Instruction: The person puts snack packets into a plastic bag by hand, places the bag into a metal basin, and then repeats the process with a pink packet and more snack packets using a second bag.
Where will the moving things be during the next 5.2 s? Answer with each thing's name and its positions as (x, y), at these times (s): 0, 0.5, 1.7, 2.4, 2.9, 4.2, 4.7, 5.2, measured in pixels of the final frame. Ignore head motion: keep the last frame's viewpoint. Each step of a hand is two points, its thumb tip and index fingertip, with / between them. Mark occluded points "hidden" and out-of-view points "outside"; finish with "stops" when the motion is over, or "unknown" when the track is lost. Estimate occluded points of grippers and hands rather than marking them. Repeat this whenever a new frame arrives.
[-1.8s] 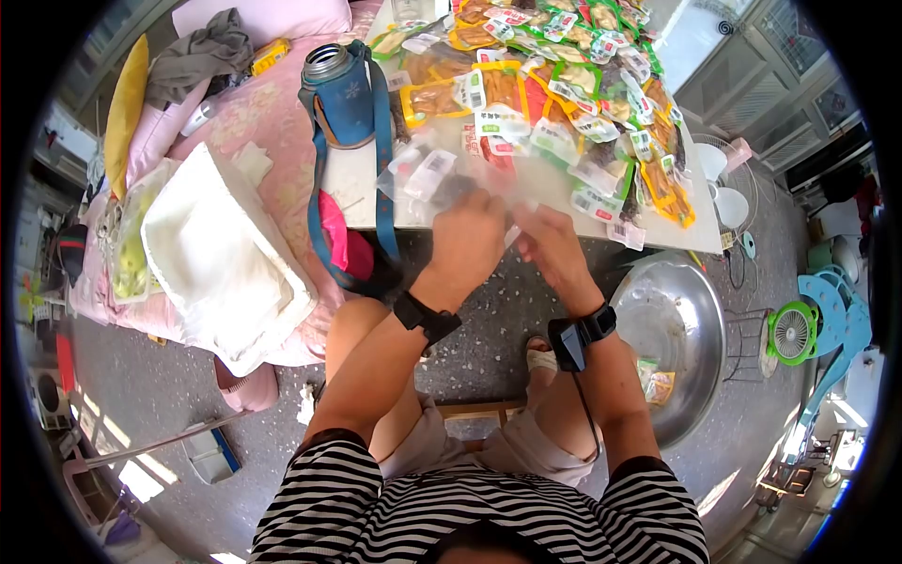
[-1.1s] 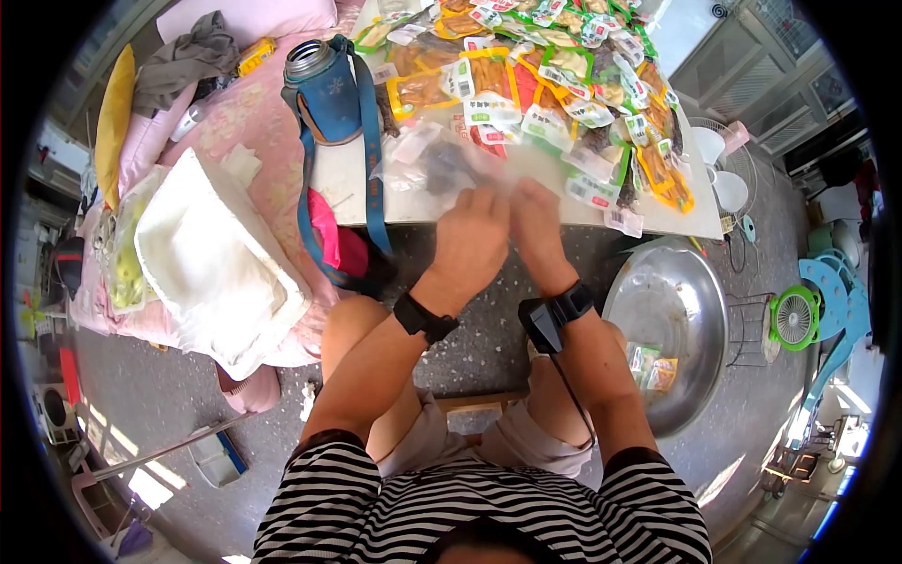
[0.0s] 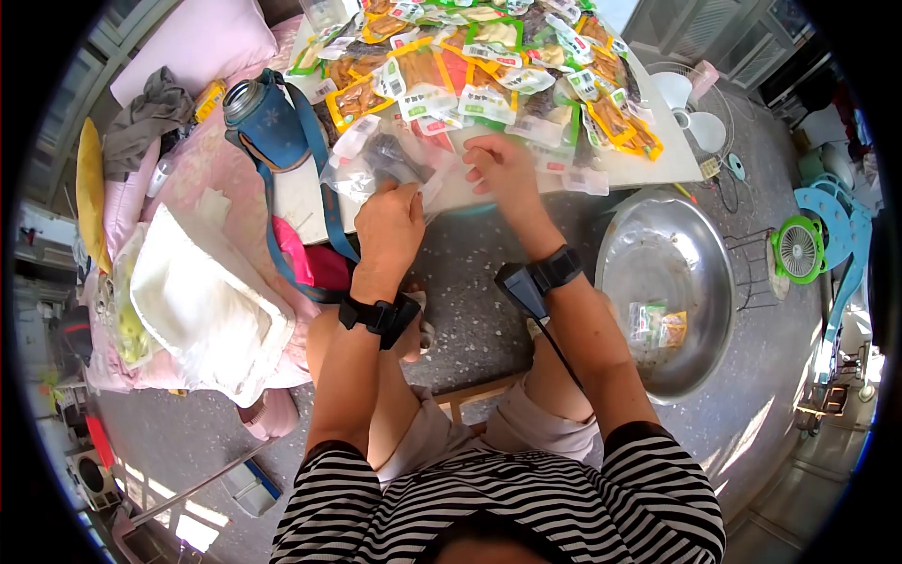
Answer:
clear plastic zip bag: (383, 159) (377, 158) (363, 161) (348, 186) (358, 171) (357, 176) (337, 176) (350, 184)
dark snack packet with white label: (399, 161) (395, 158) (382, 161) (379, 167) (377, 171) hidden hidden hidden
dark snack packet with white label: (352, 68) (352, 68) (352, 68) (352, 68) (355, 65) (454, 194) (358, 171) (364, 178)
left hand: (415, 197)/(412, 197) (421, 201)/(420, 191) (410, 212)/(408, 203) (394, 224)/(395, 214) (394, 206)/(395, 205) (411, 188)/(411, 179) (400, 185)/(402, 178) (433, 217)/(420, 192)
right hand: (472, 152)/(466, 148) (468, 153)/(464, 153) (386, 98)/(390, 92) (343, 146)/(343, 129) (369, 83)/(370, 102) (511, 219)/(494, 195) (415, 209)/(400, 206) (465, 155)/(473, 151)

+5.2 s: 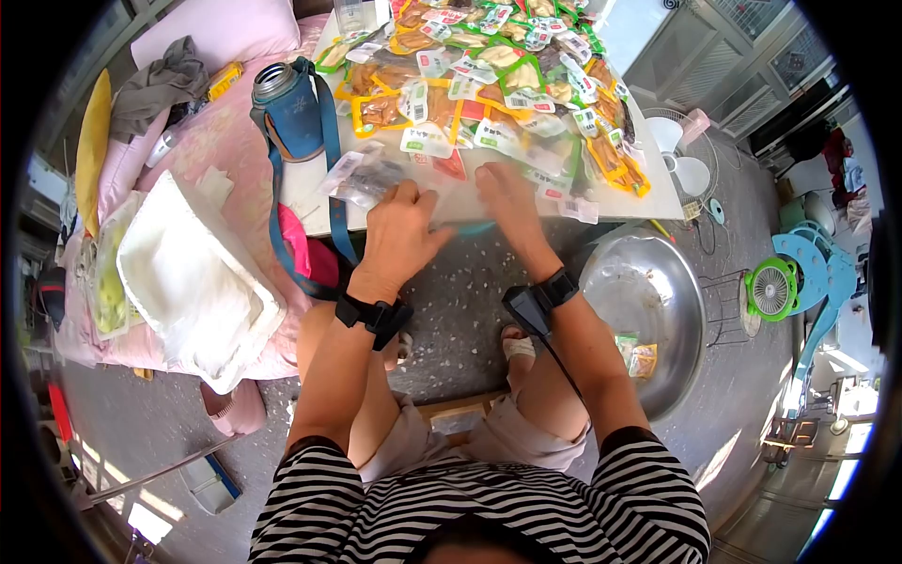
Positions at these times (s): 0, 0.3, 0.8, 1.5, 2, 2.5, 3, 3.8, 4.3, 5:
clear plastic zip bag: (374, 179) (379, 184) (462, 184) (618, 370) stops
dark snack packet with white label: (378, 179) (387, 183) (475, 191) hidden hidden hidden hidden hidden hidden hidden
clear plastic zip bag: hidden hidden hidden hidden hidden hidden (193, 299) (465, 217) (426, 168) (405, 163)
left hand: (442, 223)/(434, 198) (429, 219)/(434, 203) (507, 262)/(517, 238) (520, 263)/(531, 238) (488, 235)/(493, 219) (369, 174)/(364, 168) (181, 285)/(173, 278) (406, 266)/(429, 238) (479, 222)/(460, 207) (444, 202)/(434, 204)
right hand: (478, 171)/(483, 169) (449, 175)/(451, 182) (499, 209)/(487, 211) (626, 406)/(623, 409) (674, 320)/(663, 311) (504, 143)/(487, 135) (481, 217)/(473, 213) (532, 171)/(481, 193) (471, 193)/(465, 202) (455, 175)/(451, 191)

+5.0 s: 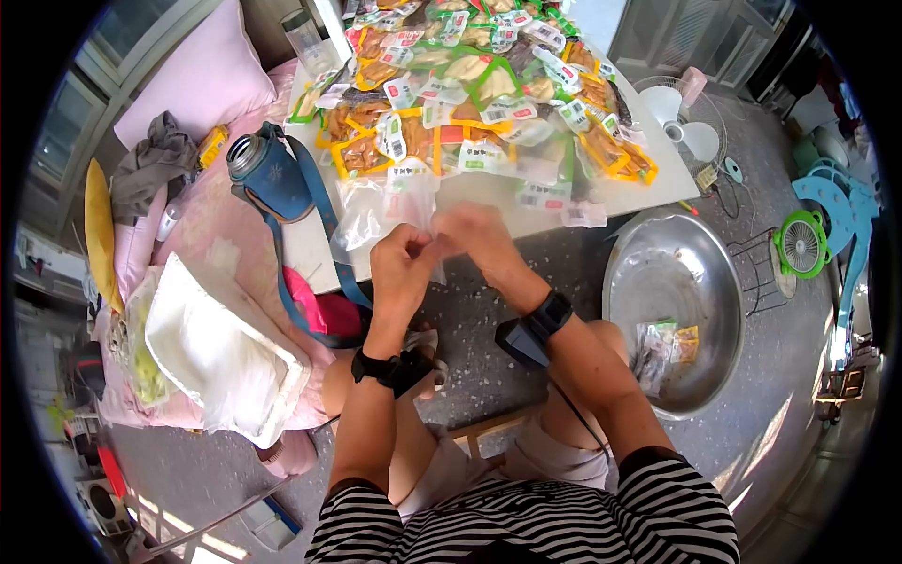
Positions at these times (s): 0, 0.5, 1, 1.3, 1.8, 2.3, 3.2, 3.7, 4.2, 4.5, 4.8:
clear plastic zip bag: (388, 211) (346, 225) (342, 212) (345, 215) (351, 216) (367, 222) (372, 232) (369, 222) (352, 222) stops
yellow-edged snack packet: (419, 149) (419, 149) (419, 149) (419, 149) (440, 202) (484, 219) (469, 248) (401, 227) (359, 222) stops
yellow-edged snack packet: (368, 149) (368, 149) (368, 149) (368, 149) (368, 149) (368, 149) (368, 149) (368, 149) (368, 149) (366, 151) (419, 148)
left hand: (436, 242)/(427, 246) (387, 241)/(380, 240) (357, 239)/(352, 229) (370, 239)/(365, 237) (373, 240)/(368, 240) (407, 240)/(402, 243) (423, 245)/(423, 231) (425, 246)/(428, 225) (400, 245)/(400, 239) (408, 249)/(404, 253) (405, 249)/(403, 253)
right hand: (438, 215)/(440, 231) (433, 218)/(435, 227) (424, 198)/(428, 203) (427, 184)/(427, 181) (469, 199)/(471, 196) (528, 196)/(518, 201) (492, 220)/(484, 227) (461, 243)/(460, 241) (445, 187)/(436, 185) (394, 154)/(390, 153) (428, 147)/(435, 133)

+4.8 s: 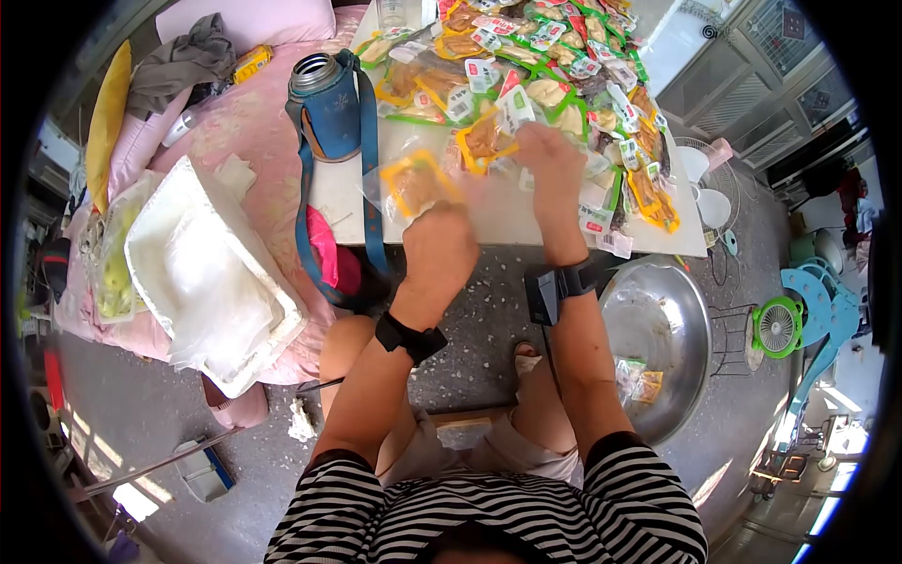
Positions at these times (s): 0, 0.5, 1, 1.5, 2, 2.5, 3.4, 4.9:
clear plastic zip bag: (416, 186) (424, 188) (432, 194) (429, 202) (434, 195) (440, 197) (421, 193) (420, 193)
yellow-edged snack packet: (417, 186) (425, 187) (429, 187) (422, 181) (430, 178) (434, 179) (421, 181) (411, 176)
yellow-edged snack packet: (492, 133) (528, 232) (505, 205) (429, 207) (406, 191) (406, 190) (399, 191) (398, 186)
yellow-edged snack packet: (647, 192) (647, 192) (647, 192) (647, 192) (647, 192) (655, 200) (525, 214) (464, 232)
left hand: (460, 224)/(457, 228) (462, 219)/(461, 218) (487, 225)/(489, 208) (481, 227)/(486, 214) (468, 213)/(472, 201) (468, 214)/(473, 202) (469, 217)/(471, 213) (472, 224)/(470, 221)
right hand: (517, 136)/(522, 125) (566, 224)/(555, 213) (542, 214)/(528, 203) (484, 220)/(474, 222) (580, 190)/(573, 190) (645, 205)/(650, 194) (540, 221)/(546, 191) (487, 218)/(477, 232)

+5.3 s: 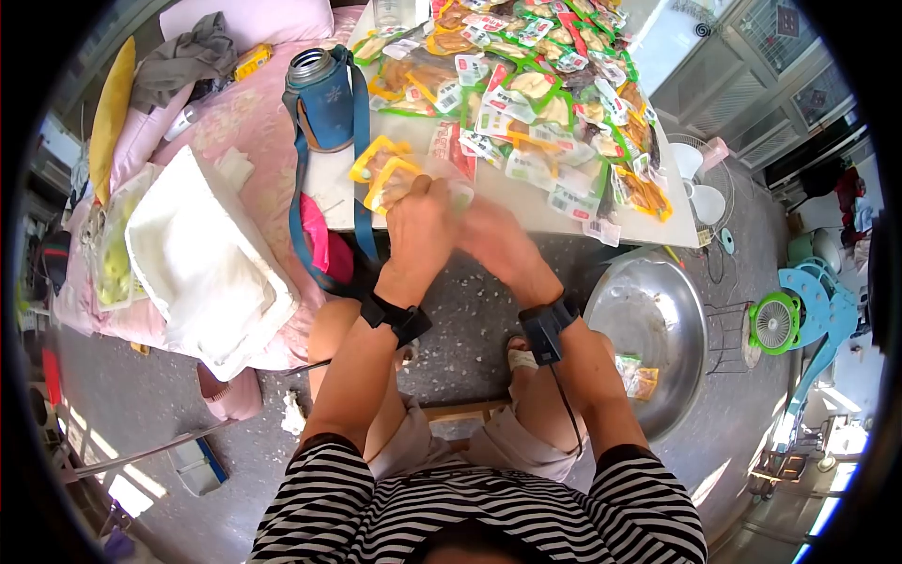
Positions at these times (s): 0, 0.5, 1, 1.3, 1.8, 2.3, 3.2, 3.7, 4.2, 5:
clear plastic zip bag: (397, 176) (393, 177) (394, 180) (424, 181) (470, 185) (508, 298) (696, 415) (636, 425) (637, 417) (639, 404)
yellow-edged snack packet: (381, 158) (396, 157) (397, 157) (416, 155) hidden hidden hidden hidden hidden hidden
yellow-edged snack packet: (409, 190) (386, 179) (387, 183) (413, 184) (466, 186) (528, 332) (691, 407) hidden hidden hidden
left hand: (443, 199)/(445, 189) (448, 205)/(449, 197) (448, 206)/(443, 204) (467, 231)/(468, 188) (463, 226)/(477, 199) (467, 237)/(462, 229) (462, 407)/(462, 393) (356, 378)/(358, 369) (205, 308)/(196, 286) (177, 292)/(176, 293)
right hand: (463, 203)/(445, 193) (433, 210)/(430, 221) (488, 199)/(495, 181) (490, 169)/(484, 162) (526, 167)/(512, 150) (572, 239)/(575, 218) (708, 416)/(710, 410) (616, 423)/(619, 422) (654, 385)/(644, 354) (503, 260)/(495, 262)

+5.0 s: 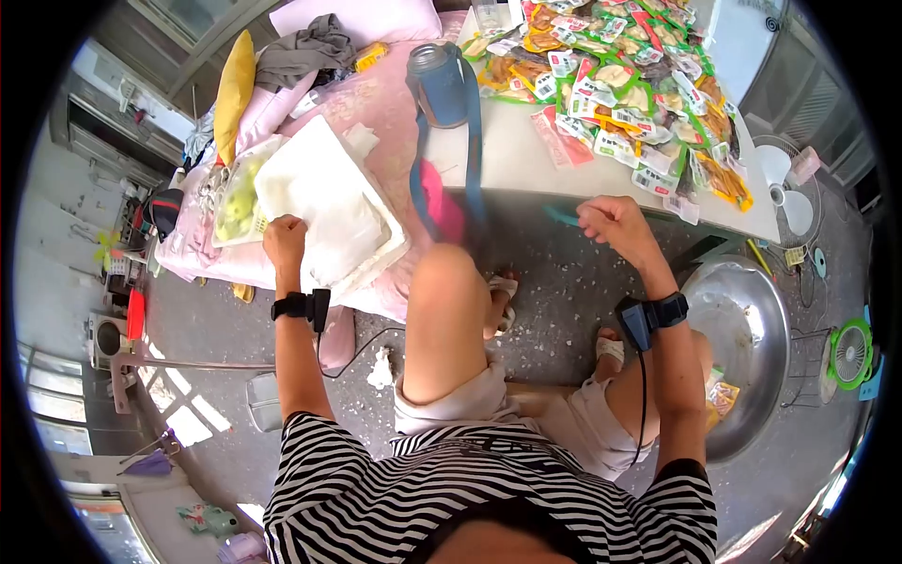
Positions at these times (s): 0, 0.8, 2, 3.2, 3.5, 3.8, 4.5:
pink snack packet: (561, 138) (561, 138) (561, 138) (561, 138) (555, 139) (547, 160) (622, 174)
clear plastic zip bag: (321, 233) (541, 208) (547, 138) (528, 131) (496, 111) (494, 110) (530, 132)
left hand: (301, 222)/(300, 224) (488, 230)/(497, 217) (583, 164)/(574, 167) (521, 153)/(518, 139) (474, 124)/(473, 123) (476, 124)/(473, 121) (547, 157)/(545, 152)
right hand: (584, 212)/(579, 217) (606, 191)/(587, 199) (574, 167)/(575, 171) (551, 166)/(560, 177) (539, 184)/(558, 152) (561, 195)/(557, 164) (664, 167)/(648, 165)

